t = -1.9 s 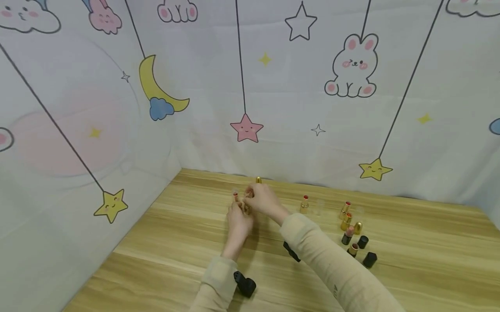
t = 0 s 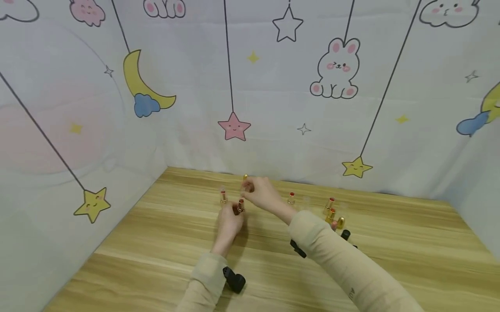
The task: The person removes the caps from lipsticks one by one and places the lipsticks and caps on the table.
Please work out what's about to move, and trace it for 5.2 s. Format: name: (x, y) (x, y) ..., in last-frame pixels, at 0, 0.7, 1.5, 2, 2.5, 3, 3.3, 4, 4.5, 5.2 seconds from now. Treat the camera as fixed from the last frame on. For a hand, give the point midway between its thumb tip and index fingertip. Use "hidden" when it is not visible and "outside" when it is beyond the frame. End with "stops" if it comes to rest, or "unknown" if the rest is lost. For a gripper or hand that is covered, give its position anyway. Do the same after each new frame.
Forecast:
rose-gold lipstick with red tip: (241, 206) (260, 210) (287, 212) stops
clear lipstick cap: (245, 189) (283, 196) (305, 211) stops
left hand: (239, 209) (257, 213) (284, 216) (287, 215) (285, 215) (268, 211) (258, 209) (225, 210) (218, 200) (221, 200)
right hand: (238, 190) (274, 198) (301, 211) (302, 212) (300, 211) (292, 199) (279, 186) (247, 189) (230, 189) (218, 188)

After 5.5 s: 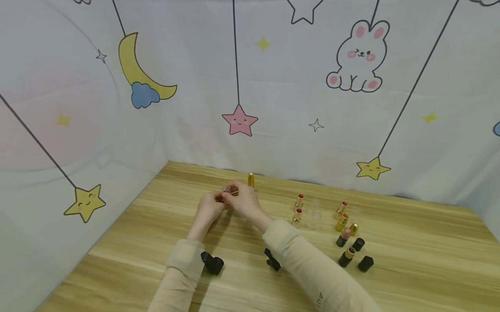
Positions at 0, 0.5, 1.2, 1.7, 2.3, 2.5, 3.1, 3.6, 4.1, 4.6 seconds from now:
rose-gold lipstick with red tip: (223, 200) (226, 201) (234, 201) (248, 202) (273, 215) (279, 218) (295, 231) (298, 235) stops
clear lipstick cap: (227, 192) (229, 192) (237, 189) (259, 185) (294, 205) (298, 212) (314, 227) (315, 237) (315, 238) (312, 241)
left hand: (225, 201) (227, 202) (232, 204) (247, 207) (271, 221) (277, 223) (291, 235) (293, 237) (293, 238) (281, 231)
right hand: (220, 190) (222, 189) (229, 184) (252, 180) (284, 203) (289, 210) (310, 229) (312, 235) (312, 234) (305, 229)

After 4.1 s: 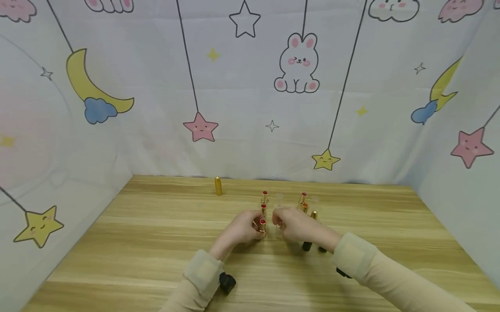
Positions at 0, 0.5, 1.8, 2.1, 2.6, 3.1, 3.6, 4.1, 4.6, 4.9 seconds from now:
left hand: (259, 231) (248, 226) (209, 193) (210, 190) (213, 186) (215, 186) (216, 187) (218, 187) (220, 187) (222, 188)
right hand: (275, 224) (268, 221) (224, 183) (223, 180) (213, 175) (211, 179) (213, 180) (215, 180) stops

